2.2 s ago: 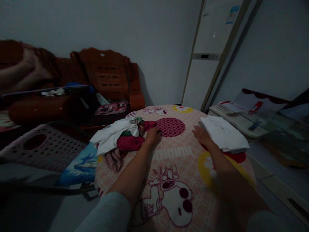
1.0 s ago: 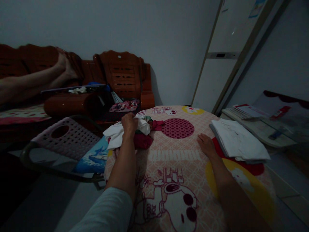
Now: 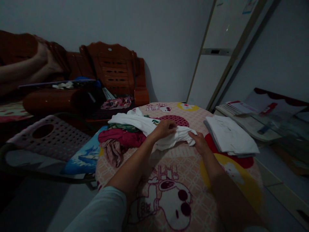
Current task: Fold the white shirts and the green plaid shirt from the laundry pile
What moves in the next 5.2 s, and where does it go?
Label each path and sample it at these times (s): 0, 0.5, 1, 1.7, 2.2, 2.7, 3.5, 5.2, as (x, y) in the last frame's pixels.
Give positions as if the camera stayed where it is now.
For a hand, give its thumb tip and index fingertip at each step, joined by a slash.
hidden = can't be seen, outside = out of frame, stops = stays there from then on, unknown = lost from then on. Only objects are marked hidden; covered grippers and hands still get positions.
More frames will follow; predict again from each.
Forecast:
white T-shirt with small print: (152, 128) (168, 129) (161, 125) (168, 128) (171, 129) (172, 134) (172, 125) (176, 127)
left hand: (173, 131)/(175, 128) (162, 134)/(168, 125) (173, 135)/(179, 129) (166, 132)/(170, 131) (168, 126)/(169, 126) (163, 120)/(164, 118) (157, 109)/(158, 110) (173, 121)/(173, 124)
right hand: (188, 133)/(187, 133) (203, 127)/(200, 127) (207, 128)/(203, 128) (207, 128)/(203, 128) (208, 128)/(204, 126) (197, 130)/(198, 124) (201, 129)/(202, 126) (190, 130)/(191, 139)

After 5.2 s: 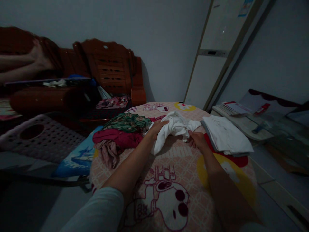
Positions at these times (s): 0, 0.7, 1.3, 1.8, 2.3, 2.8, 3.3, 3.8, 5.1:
left hand: (170, 121)/(170, 124) (166, 121)/(164, 125) (167, 123)/(164, 127) (158, 111)/(158, 111) (160, 125)/(158, 120) (156, 126)/(162, 126) (156, 127)/(155, 120) (152, 123)/(153, 125) (147, 126)/(149, 125)
right hand: (187, 130)/(189, 139) (199, 129)/(200, 129) (185, 137)/(187, 128) (201, 124)/(204, 115) (191, 133)/(187, 129) (189, 136)/(185, 134) (183, 136)/(183, 137) (200, 133)/(197, 133) (201, 134)/(199, 134)

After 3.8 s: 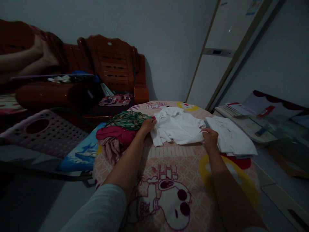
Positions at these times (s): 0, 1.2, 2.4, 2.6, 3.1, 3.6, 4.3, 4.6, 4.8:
left hand: (155, 121)/(155, 124) (150, 124)/(151, 123) (146, 125)/(147, 123) (144, 121)/(142, 118) (155, 119)/(156, 119) (154, 130)/(153, 125) (153, 129)/(152, 128) (148, 122)/(150, 122) unknown
right hand: (202, 133)/(199, 133) (204, 134)/(201, 134) (203, 135)/(200, 135) (203, 135)/(200, 135) (204, 134)/(201, 133) (209, 130)/(206, 129) (210, 130)/(208, 128) (210, 129)/(210, 127) (212, 128)/(212, 126)

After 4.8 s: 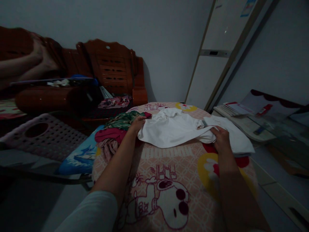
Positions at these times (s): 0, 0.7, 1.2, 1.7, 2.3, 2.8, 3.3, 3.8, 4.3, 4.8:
white T-shirt with small print: (173, 129) (179, 145) (179, 144) (178, 144) (174, 143) (176, 142) (177, 147) (176, 148) (175, 149) (173, 150)
right hand: (209, 128)/(209, 126) (207, 137)/(207, 144) (206, 129)/(204, 129) unknown

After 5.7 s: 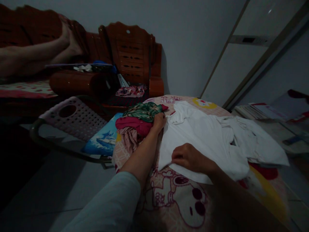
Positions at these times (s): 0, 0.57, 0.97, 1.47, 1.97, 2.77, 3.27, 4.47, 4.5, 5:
white T-shirt with small print: (198, 139) (201, 140) (199, 144) (198, 145) (196, 144) (192, 146) stops
left hand: (165, 118)/(165, 118) (164, 117)/(165, 117) (162, 119)/(164, 118) (173, 126)/(176, 123) (163, 112)/(163, 110) (176, 126)/(177, 120) stops
right hand: (172, 160)/(173, 162) (172, 163)/(167, 163) (168, 180)/(157, 178) (173, 169)/(167, 168) (176, 166)/(170, 167) (189, 151)/(186, 148) (197, 142)/(194, 143) (199, 141)/(196, 139) stops

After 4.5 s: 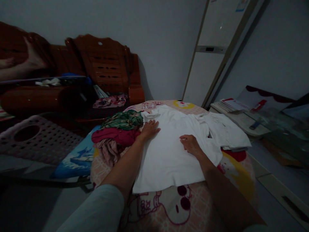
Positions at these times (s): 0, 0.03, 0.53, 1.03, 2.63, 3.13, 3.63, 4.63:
white T-shirt with small print: (173, 147) (173, 147) (173, 147) (173, 147) (177, 145) (179, 145) (177, 146) (180, 144)
left hand: (158, 129)/(158, 123) (158, 129)/(158, 123) (159, 129)/(158, 123) (159, 129)/(158, 123) (159, 128)/(158, 123) (159, 128)/(158, 123) (158, 128)/(158, 124) (144, 122)/(143, 119)
right hand: (181, 140)/(179, 139) (181, 140)/(179, 139) (181, 140)/(178, 139) (183, 137)/(180, 136) (216, 134)/(216, 134) (235, 143)/(230, 139) (193, 132)/(191, 129) (141, 189)/(137, 189)

